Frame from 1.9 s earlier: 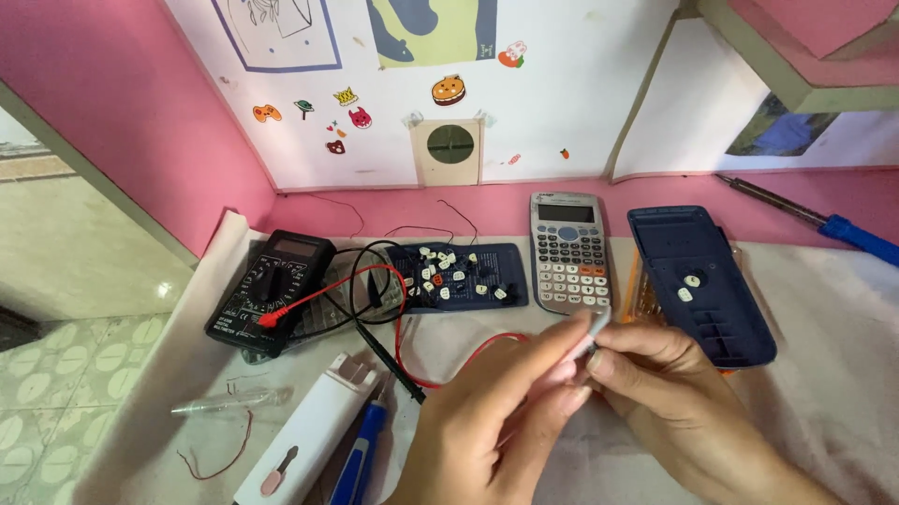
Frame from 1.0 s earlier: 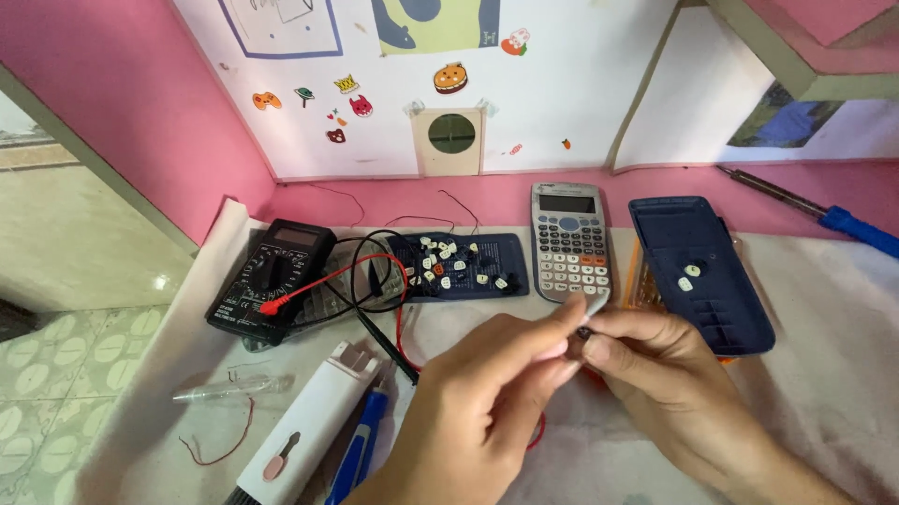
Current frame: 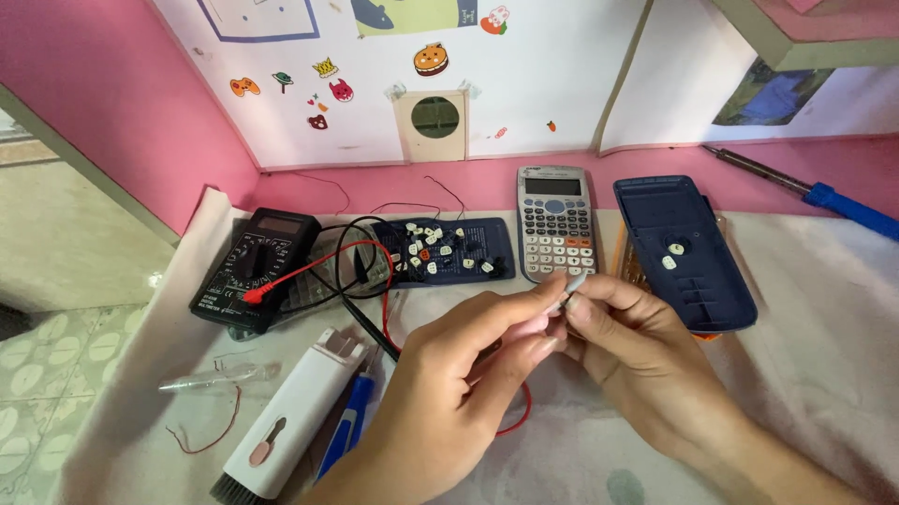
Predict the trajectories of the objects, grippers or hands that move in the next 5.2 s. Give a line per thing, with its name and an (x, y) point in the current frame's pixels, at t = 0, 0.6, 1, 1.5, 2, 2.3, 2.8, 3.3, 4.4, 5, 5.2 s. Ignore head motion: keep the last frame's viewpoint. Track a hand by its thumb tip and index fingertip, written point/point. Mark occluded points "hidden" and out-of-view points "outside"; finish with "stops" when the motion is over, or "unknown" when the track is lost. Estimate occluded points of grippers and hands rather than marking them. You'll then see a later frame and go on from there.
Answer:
left hand: (548, 341)/(565, 283) (539, 334)/(548, 274) (552, 346)/(564, 285) (555, 346)/(563, 285) (553, 350)/(563, 286) (554, 350)/(565, 285) (563, 356)/(572, 290) (560, 358)/(571, 294) (560, 358)/(569, 294) (542, 340)/(547, 268) (546, 342)/(548, 271)
right hand: (574, 308)/(557, 302) (567, 317)/(551, 286) (567, 312)/(543, 326) (570, 317)/(540, 323) (584, 308)/(560, 296) (578, 318)/(559, 314) (577, 319)/(544, 329) (577, 323)/(548, 347) (573, 328)/(544, 332) (584, 306)/(572, 319) (587, 320)/(566, 287)

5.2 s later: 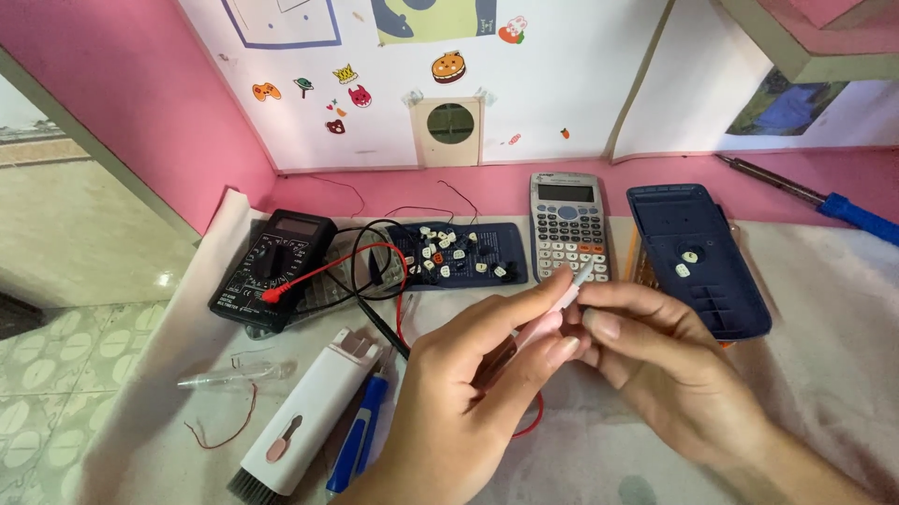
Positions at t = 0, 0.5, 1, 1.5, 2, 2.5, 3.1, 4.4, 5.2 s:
pink cleaning pen with white tip: (541, 325) (552, 341) (556, 343) (557, 345) (552, 333) (552, 332) (551, 333) (573, 350) (566, 339)
small black calculator key: (582, 310) (588, 321) (591, 316) (595, 311) (603, 282) (602, 283) (590, 295) (603, 324) hidden
left hand: (565, 346)/(567, 277) (577, 357)/(583, 295) (578, 364)/(586, 294) (580, 368)/(583, 295) (573, 356)/(576, 284) (572, 350)/(575, 283) (571, 355)/(576, 284) (575, 363)/(600, 303) (567, 357)/(588, 303)
right hand: (601, 327)/(580, 293) (593, 330)/(579, 274) (594, 319)/(583, 265) (600, 321)/(584, 258) (613, 299)/(600, 268) (613, 293)/(600, 309) (610, 305)/(601, 289) (608, 330)/(618, 270) (609, 323)/(612, 267)

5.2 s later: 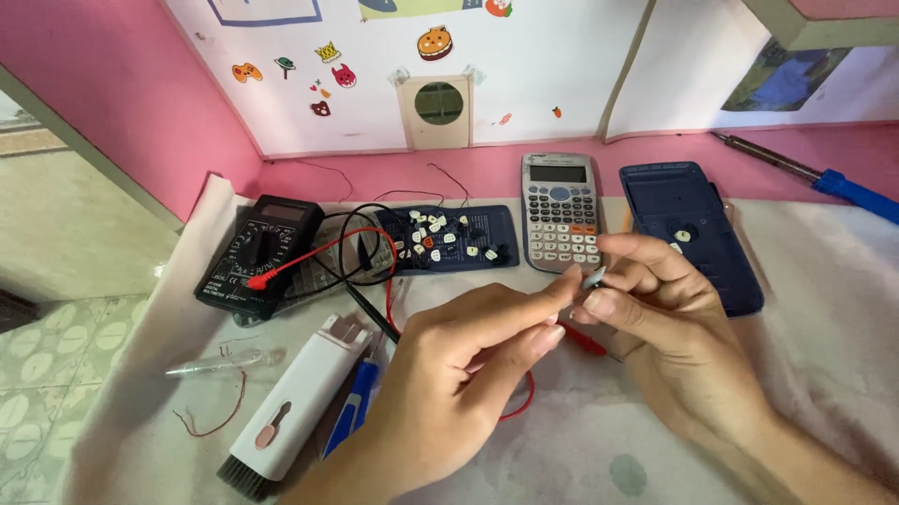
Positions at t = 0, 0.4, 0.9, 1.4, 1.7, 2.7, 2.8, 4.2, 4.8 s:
pink cleaning pen with white tip: (552, 317) (549, 318) (548, 320) (523, 290) (535, 307) (554, 310) (556, 312) (386, 202) (408, 209)
small black calculator key: hidden hidden hidden (601, 293) (592, 267) (608, 271) (610, 275) hidden hidden
left hand: (554, 336)/(575, 279) (548, 337)/(573, 283) (549, 337)/(572, 288) (526, 313)/(547, 251) (537, 325)/(559, 262) (537, 328)/(586, 275) (538, 330)/(590, 281) (376, 207)/(394, 161) (400, 226)/(420, 175)
right hand: (599, 301)/(602, 245) (597, 299)/(600, 242) (596, 304)/(602, 232) (595, 315)/(611, 245) (607, 290)/(597, 251) (621, 282)/(604, 251) (623, 286)/(605, 252) (631, 255)/(623, 254) (497, 260)/(476, 261)

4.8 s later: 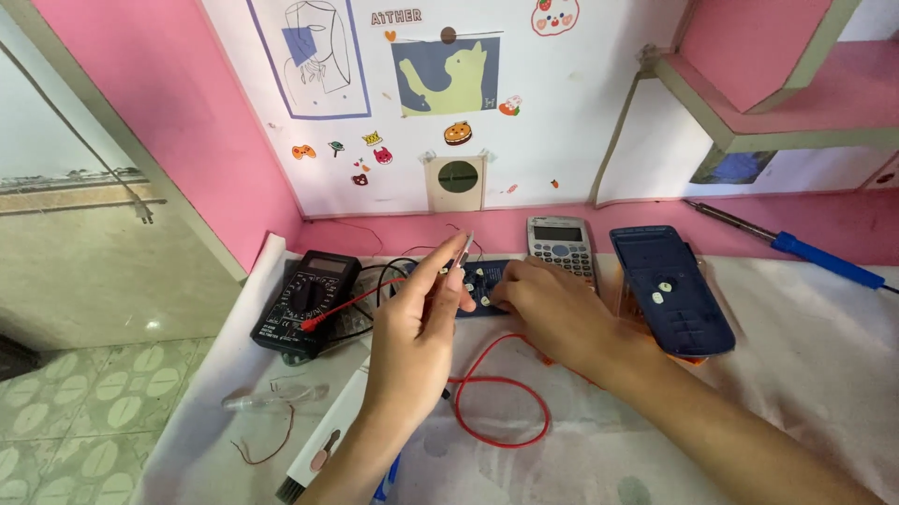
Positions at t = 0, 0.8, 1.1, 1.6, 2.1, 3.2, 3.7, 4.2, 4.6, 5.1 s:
pink cleaning pen with white tip: (458, 264) (444, 252) (446, 260) (461, 279) (533, 319) (544, 337) (545, 335) (557, 347) (554, 343) (542, 333)
small white calculator key: (485, 300) (479, 300) (504, 303) (550, 310) (562, 312) (572, 332) (573, 318) stops
left hand: (455, 277)/(466, 239) (439, 272)/(448, 235) (444, 275)/(454, 237) (474, 289)/(468, 251) (542, 335)/(545, 281) (553, 349)/(558, 293) (557, 347)/(560, 302) (568, 364)/(572, 336) (563, 359)/(566, 328) (549, 346)/(557, 312)
right hand: (517, 305)/(498, 306) (483, 301)/(489, 315) (485, 295)/(484, 307) (551, 322)/(542, 300) (565, 328)/(557, 296) (578, 344)/(578, 319) (582, 324)/(572, 304) (586, 325)/(569, 336) (578, 322)/(561, 344) (581, 323)/(561, 320)

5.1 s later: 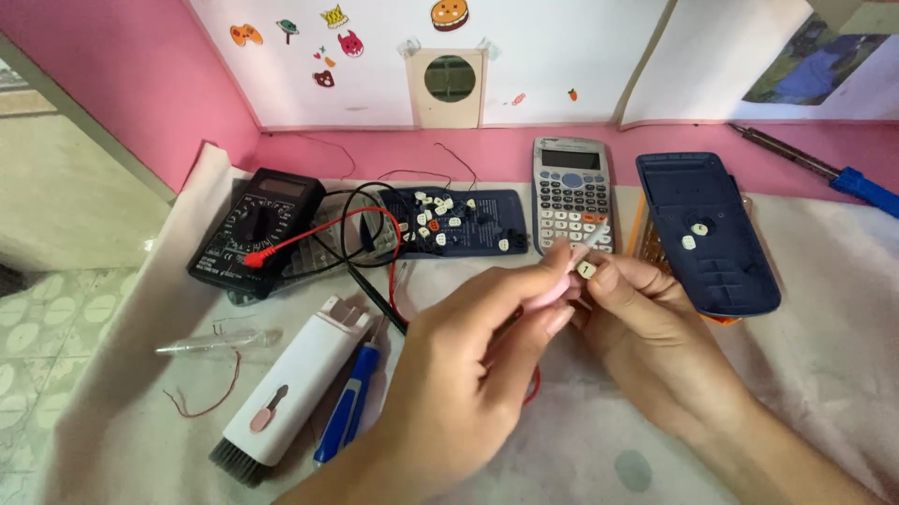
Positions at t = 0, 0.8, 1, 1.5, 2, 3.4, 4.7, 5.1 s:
left hand: (557, 312)/(572, 264) (555, 315)/(573, 261) (556, 320)/(568, 266) (569, 324)/(578, 294) (572, 328)/(581, 274) (557, 318)/(574, 282) stops
right hand: (598, 277)/(572, 272) (597, 277)/(577, 264) (594, 278)/(565, 257) (600, 280)/(583, 269) (590, 274)/(557, 290) (595, 278)/(562, 274) (581, 291)/(577, 271) (576, 290)/(586, 227)

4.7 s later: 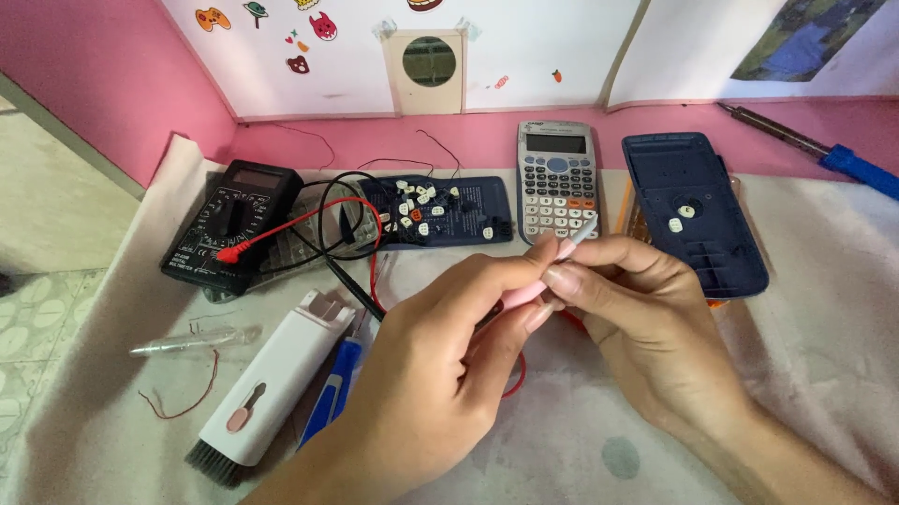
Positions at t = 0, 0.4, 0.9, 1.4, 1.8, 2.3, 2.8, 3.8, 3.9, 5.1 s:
pink cleaning pen with white tip: (524, 293) (522, 290) (533, 294) (532, 294) (531, 296) (510, 271) (528, 293) (526, 289) (525, 290) (503, 296)
small white calculator key: hidden hidden hidden hidden hidden (621, 230) (582, 258) (577, 254) (575, 260) (547, 288)
left hand: (534, 307)/(556, 264) (538, 307)/(554, 264) (549, 319)/(565, 259) (548, 316)/(567, 260) (546, 315)/(566, 257) (527, 293)/(542, 225) (543, 311)/(561, 252) (542, 308)/(557, 253) (541, 307)/(558, 254) (540, 311)/(555, 281)
right hand: (563, 278)/(558, 257) (558, 277)/(568, 211) (583, 268)/(607, 203) (579, 271)/(607, 208) (582, 269)/(613, 208) (628, 241)/(631, 196) (589, 266)/(578, 249) (574, 273)/(562, 259) (576, 273)/(567, 259) (541, 305)/(506, 311)

